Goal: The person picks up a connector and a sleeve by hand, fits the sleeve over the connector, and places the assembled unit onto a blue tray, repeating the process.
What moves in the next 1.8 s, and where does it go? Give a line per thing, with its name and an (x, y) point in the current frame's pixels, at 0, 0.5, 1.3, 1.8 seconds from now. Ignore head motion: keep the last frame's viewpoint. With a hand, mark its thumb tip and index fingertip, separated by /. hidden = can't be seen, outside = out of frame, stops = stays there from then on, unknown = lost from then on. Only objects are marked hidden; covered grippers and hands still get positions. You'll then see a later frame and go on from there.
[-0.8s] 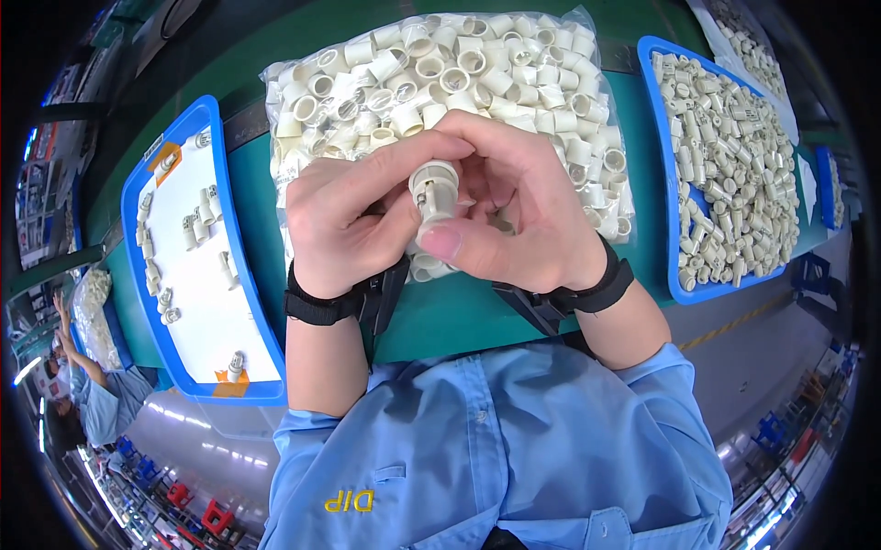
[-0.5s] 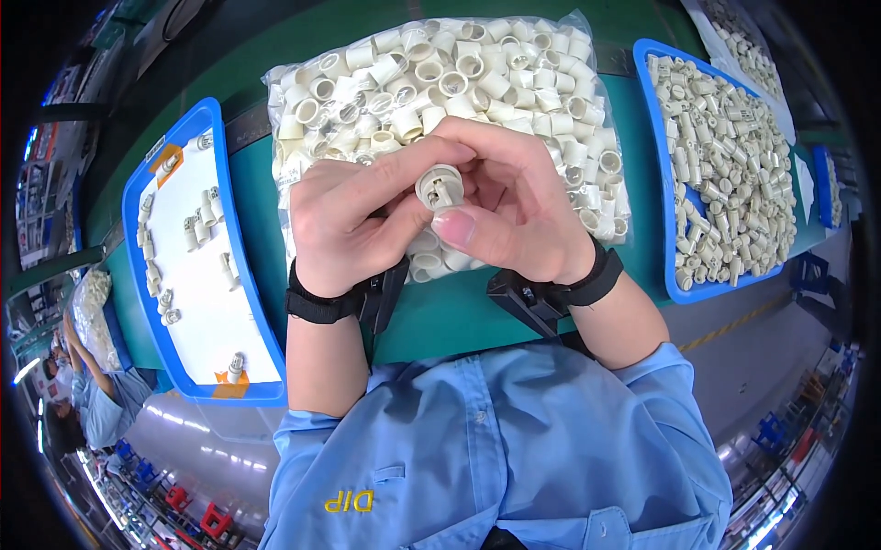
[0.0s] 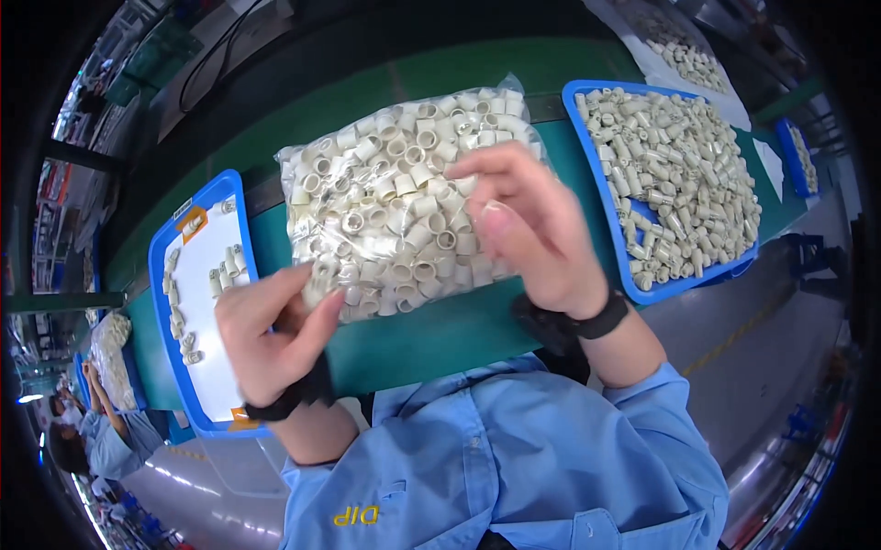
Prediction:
white connector with fitted sleeve: (315, 290) (268, 295) (221, 300) (221, 300)
white plastic connector: hidden hidden (437, 193) (400, 236)
white plastic sleeve: hidden hidden (373, 183) (377, 220)
left hand: (336, 298)/(317, 272) (289, 273)/(275, 263) (391, 200)/(380, 183) (381, 233)/(390, 195)
right hand: (477, 226)/(460, 183) (652, 217)/(654, 204) (449, 207)/(443, 177) (414, 256)/(407, 229)

